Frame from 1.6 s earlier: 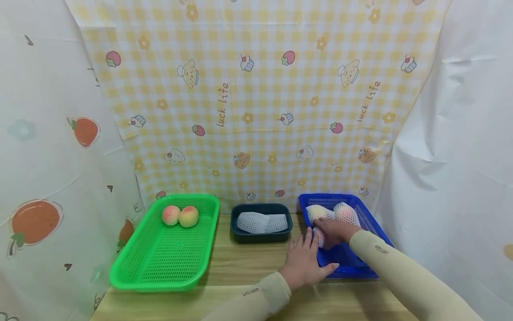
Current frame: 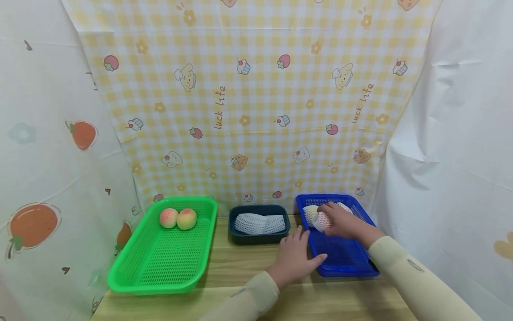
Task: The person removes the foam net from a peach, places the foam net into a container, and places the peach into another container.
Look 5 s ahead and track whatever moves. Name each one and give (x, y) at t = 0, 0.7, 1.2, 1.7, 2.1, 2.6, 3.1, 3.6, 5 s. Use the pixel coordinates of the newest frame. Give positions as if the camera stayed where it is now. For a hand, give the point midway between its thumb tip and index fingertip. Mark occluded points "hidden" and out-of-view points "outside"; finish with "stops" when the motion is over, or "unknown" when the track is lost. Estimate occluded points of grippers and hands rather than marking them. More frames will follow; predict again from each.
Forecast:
pink peach: (322, 222) (301, 230) (281, 237) (268, 244) (261, 256) (257, 270) (255, 270) (253, 257) (254, 257)
white foam net: (322, 222) (301, 230) (280, 237) (267, 244) (260, 256) (256, 271) (254, 271) (257, 255) (256, 255)
left hand: (315, 244) (264, 233) (249, 231) (240, 231) (238, 232) (239, 233) (239, 234) (239, 240) (236, 244)
right hand: (318, 223) (296, 232) (275, 240) (264, 248) (258, 260) (251, 274) (249, 274) (258, 255) (260, 248)

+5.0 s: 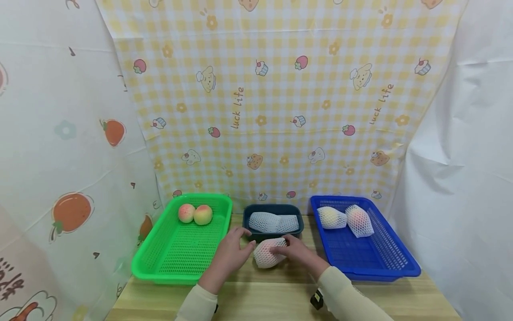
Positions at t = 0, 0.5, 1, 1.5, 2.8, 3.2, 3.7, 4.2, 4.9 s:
pink peach: (267, 254) (267, 256) (268, 257) (276, 242) (278, 240) (279, 240) (275, 240) (272, 240) (266, 238)
white foam net: (269, 252) (268, 256) (267, 258) (278, 242) (281, 241) (283, 240) (281, 241) (282, 240) (285, 239)
left hand: (250, 241) (250, 242) (251, 242) (250, 240) (266, 242) (269, 239) (272, 239) (266, 238) (264, 236)
right hand: (273, 246) (269, 255) (266, 256) (278, 241) (281, 239) (281, 239) (277, 240) (281, 239) (286, 234)

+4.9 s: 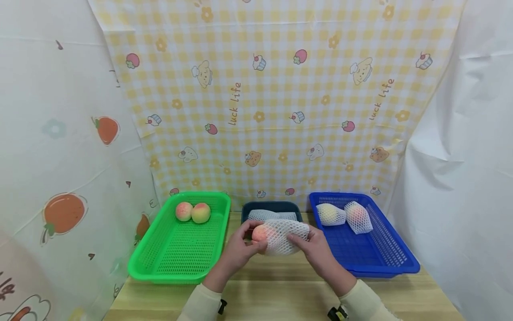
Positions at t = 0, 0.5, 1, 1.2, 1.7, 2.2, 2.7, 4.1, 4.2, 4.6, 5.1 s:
pink peach: (265, 237) (256, 235) (256, 234) (256, 234) (253, 232) (254, 231) stops
white foam net: (285, 237) (295, 221) (288, 203) (285, 201) (279, 202) (275, 208) (274, 216) (276, 216) (277, 215) (279, 215) (284, 215)
left hand: (263, 235) (255, 230) (255, 230) (255, 229) (252, 227) (252, 226) (253, 227) (253, 225) (254, 225) stops
right hand: (285, 233) (297, 217) (289, 200) (285, 198) (278, 200) (276, 208) (271, 218) (274, 218) (275, 218) (275, 216) (282, 223)

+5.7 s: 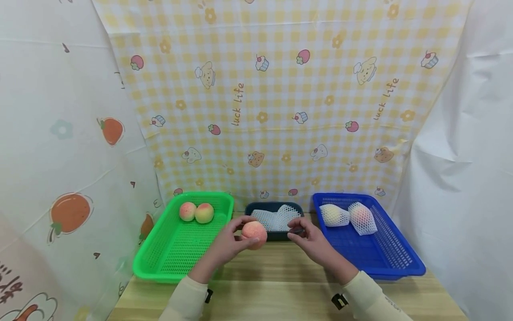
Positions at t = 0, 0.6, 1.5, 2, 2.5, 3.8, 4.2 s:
pink peach: (254, 235) (225, 227) (187, 213) (185, 215) (184, 219) (182, 226) (182, 226)
left hand: (254, 230) (224, 225) (188, 213) (185, 212) (184, 217) (186, 215) (212, 205)
right hand: (287, 231) (286, 235) (285, 241) (284, 245) (284, 246) (284, 252) (286, 252)

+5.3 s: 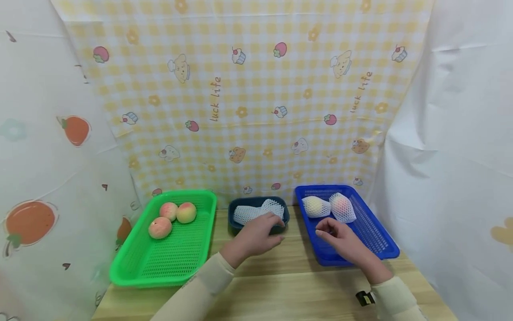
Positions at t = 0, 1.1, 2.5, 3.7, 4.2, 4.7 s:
left hand: (281, 235) (330, 242) (331, 247) stops
right hand: (315, 233) (333, 226) (340, 203) (333, 203) (335, 202) (339, 197)

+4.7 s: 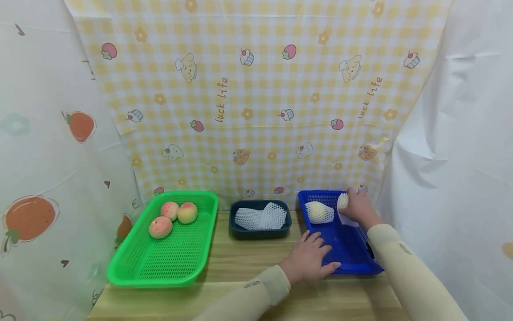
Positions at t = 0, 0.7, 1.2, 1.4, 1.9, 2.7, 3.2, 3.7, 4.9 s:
peach in white foam net: (346, 206) (336, 212) (319, 215) (307, 218) (277, 233) (259, 260) (258, 267) (256, 262) (263, 249)
left hand: (334, 258) (331, 253) (286, 236) (270, 234) (239, 228) (235, 227) (234, 228) (234, 230) (234, 233)
right hand: (344, 204) (334, 208) (316, 210) (303, 216) (274, 235) (256, 263) (255, 269) (251, 265) (266, 245)

